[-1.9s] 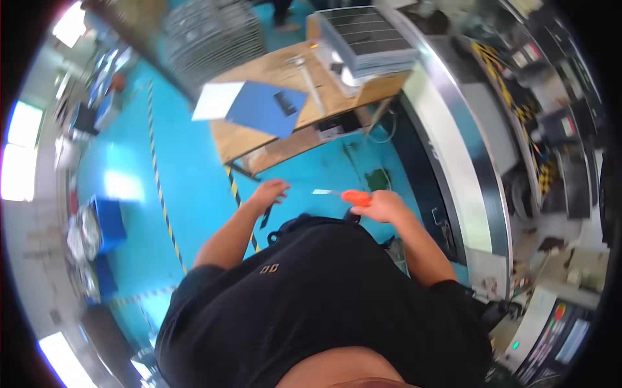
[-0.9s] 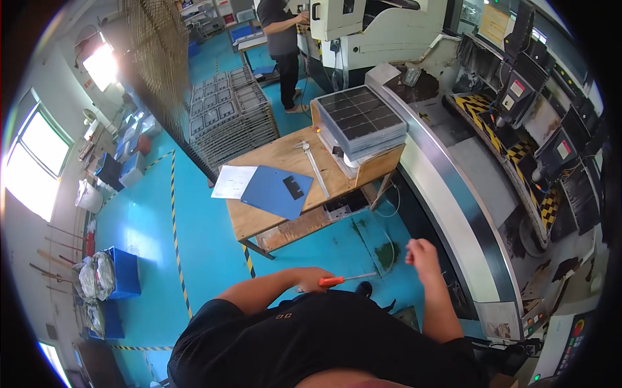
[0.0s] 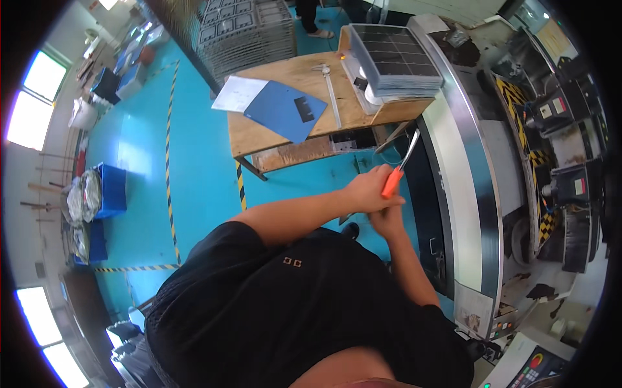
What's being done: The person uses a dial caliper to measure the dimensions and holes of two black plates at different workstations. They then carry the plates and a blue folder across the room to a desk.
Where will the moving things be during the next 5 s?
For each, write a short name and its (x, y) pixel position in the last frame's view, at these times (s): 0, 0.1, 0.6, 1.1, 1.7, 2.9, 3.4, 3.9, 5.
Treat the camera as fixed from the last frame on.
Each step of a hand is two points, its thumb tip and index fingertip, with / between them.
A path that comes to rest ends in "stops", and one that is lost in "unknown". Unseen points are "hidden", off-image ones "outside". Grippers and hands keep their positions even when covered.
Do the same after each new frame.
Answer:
orange air blow gun: (393, 181) (396, 179) (532, 228) (505, 241) (505, 241) (505, 241) hidden hidden hidden
black plate with two holes: (346, 216) (330, 212) (235, 187) (222, 156) (252, 123) (207, 143) (206, 147) (194, 148) (196, 149)
steel dial caliper: (331, 95) (331, 95) (331, 95) (331, 95) (325, 82) (253, 114) (208, 112) (186, 118) (188, 118)
left hand: (397, 203)/(395, 181) (397, 198)/(394, 176) (208, 167)/(213, 164) (189, 131)/(211, 121) (241, 110)/(267, 122) (202, 151)/(209, 146) (197, 154)/(204, 155) (189, 154)/(190, 158) (192, 155)/(193, 158)
right hand: (368, 200)/(383, 173) (377, 192)/(393, 167) (511, 212)/(511, 219) (425, 231)/(427, 237) (332, 119)/(337, 116) (276, 129)/(285, 135) (229, 128)/(238, 122) (213, 132)/(220, 126) (211, 135)/(220, 127)

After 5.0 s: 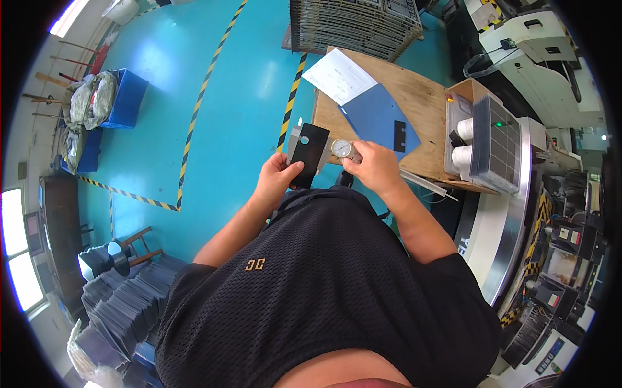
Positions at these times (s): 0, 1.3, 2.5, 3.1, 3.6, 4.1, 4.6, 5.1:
black plate with two holes: (308, 155) (306, 160) (294, 157) (304, 159) (309, 158) (305, 154) stops
steel dial caliper: (362, 155) (363, 157) (387, 137) (371, 145) (347, 151) (351, 150) (357, 149) (359, 149)
left hand: (302, 162)/(297, 163) (300, 165)/(298, 166) (281, 175)/(284, 163) (277, 153)/(277, 152) stops
right hand: (346, 159)/(359, 153) (345, 162)/(357, 156) (378, 147)/(387, 151) (376, 164)/(382, 157) (367, 165)/(375, 157) (365, 164)/(373, 158) (360, 166)/(369, 151) (358, 165)/(367, 152)

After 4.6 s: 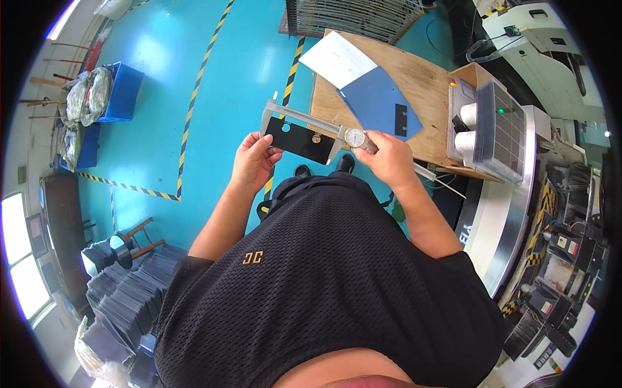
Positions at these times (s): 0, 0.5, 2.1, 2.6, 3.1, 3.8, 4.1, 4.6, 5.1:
black plate with two holes: (299, 141) (299, 141) (298, 138) (299, 138) (299, 138) (340, 137) (338, 140) (328, 146) (325, 147)
steel dial caliper: (350, 136) (349, 136) (348, 137) (349, 137) (349, 135) (368, 102) (359, 100) (343, 109) (339, 114)
left hand: (270, 135)/(265, 137) (273, 137)/(268, 139) (272, 133)/(270, 133) (272, 133)/(270, 134) (272, 134)/(270, 134) (322, 134)/(332, 124) (341, 145)/(349, 147) (336, 152)/(337, 160) (340, 157)/(341, 166)
right hand: (358, 152)/(367, 136) (356, 150)/(365, 137) (357, 151)/(366, 141) (356, 150)/(364, 136) (358, 148)/(367, 135) (343, 153)/(348, 118) (336, 151)/(338, 119) (323, 150)/(328, 126) (322, 147)/(331, 133)

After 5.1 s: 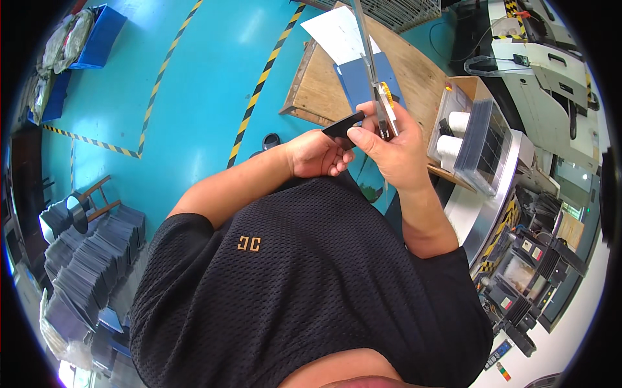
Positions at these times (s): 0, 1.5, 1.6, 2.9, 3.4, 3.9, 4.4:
black plate with two holes: (343, 126) (350, 107) (350, 107) (344, 127) (349, 113) (351, 110) (353, 57)
steel dial caliper: (379, 99) (410, 89) (411, 88) (403, 85) (404, 84) (392, 87) (414, 101)
left hand: (347, 138)/(348, 148) (324, 113)/(328, 73) (324, 113)/(329, 72) (299, 90)/(322, 103) (308, 106)/(339, 95) (347, 128)/(355, 84) (354, 84)/(353, 18)
right hand: (353, 128)/(363, 116) (385, 124)/(391, 115) (386, 123)/(391, 115) (381, 124)/(388, 119) (379, 115)/(387, 112) (372, 123)/(377, 115) (408, 118)/(400, 117)

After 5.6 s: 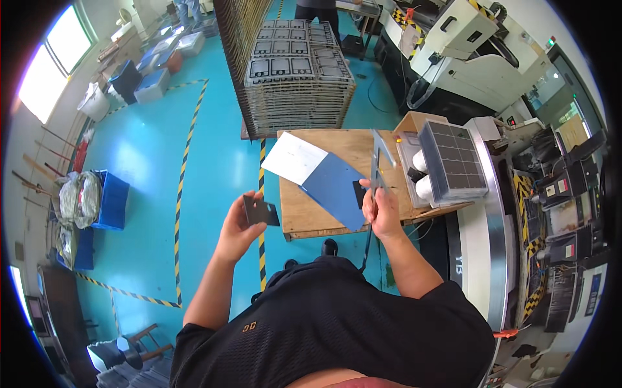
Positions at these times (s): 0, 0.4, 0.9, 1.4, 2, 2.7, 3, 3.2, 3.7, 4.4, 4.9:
black plate with two holes: (260, 211) (254, 224) (259, 226) (296, 194) (357, 122) (370, 125) (361, 128) (358, 130) (362, 131) stops
steel dial caliper: (374, 184) (363, 196) (373, 213) (387, 178) (392, 172) (396, 165) stops
left hand: (264, 227)/(252, 192) (258, 234)/(246, 206) (260, 234)/(248, 210) (297, 200)/(283, 178) (351, 126)/(342, 108) (365, 122)/(362, 114) (363, 132)/(362, 127) (364, 134)/(362, 129) (363, 133)/(361, 129) (364, 142)/(359, 136) (366, 145)/(363, 134)
right hand: (379, 189)/(362, 184) (368, 192)/(354, 205) (370, 209)/(372, 224) (382, 198)/(385, 207) (388, 191)/(393, 191) (389, 138)/(385, 134) (375, 157)/(372, 159) (378, 187)/(379, 190) (376, 165)/(372, 161) (377, 163)/(369, 147) (397, 144)/(368, 143)

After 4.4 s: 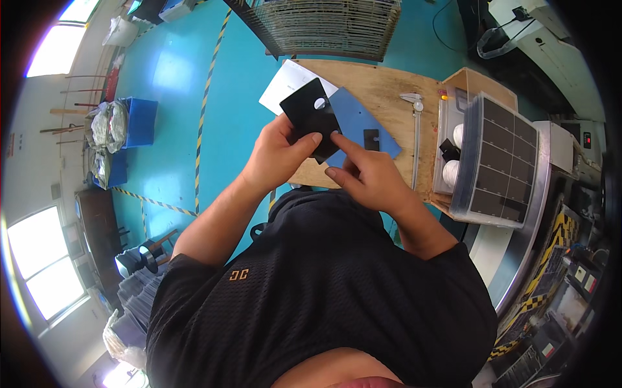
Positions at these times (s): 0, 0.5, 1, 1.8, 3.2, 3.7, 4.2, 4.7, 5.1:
black plate with two holes: (311, 119) (316, 121) (316, 139) (317, 162) (303, 165) (327, 159) (315, 158) (297, 176) (281, 179)
black plate with two holes: (371, 142) (371, 142) (371, 142) (371, 142) (345, 142) (341, 148) (361, 153) stops
left hand: (317, 137)/(319, 120) (320, 142)/(321, 122) (311, 154)/(305, 148) (311, 162)/(313, 152) (297, 183)/(300, 175) (326, 165)/(327, 151) (307, 165)/(307, 146) (285, 161)/(284, 155) (257, 165)/(258, 165)
right hand: (333, 173)/(336, 139) (367, 158)/(331, 135) (325, 186)/(319, 153) (324, 167)/(325, 161) (347, 140)/(343, 140) (340, 152)/(334, 151) (402, 160)/(410, 158) (411, 163)/(418, 160) (410, 154)/(418, 156)

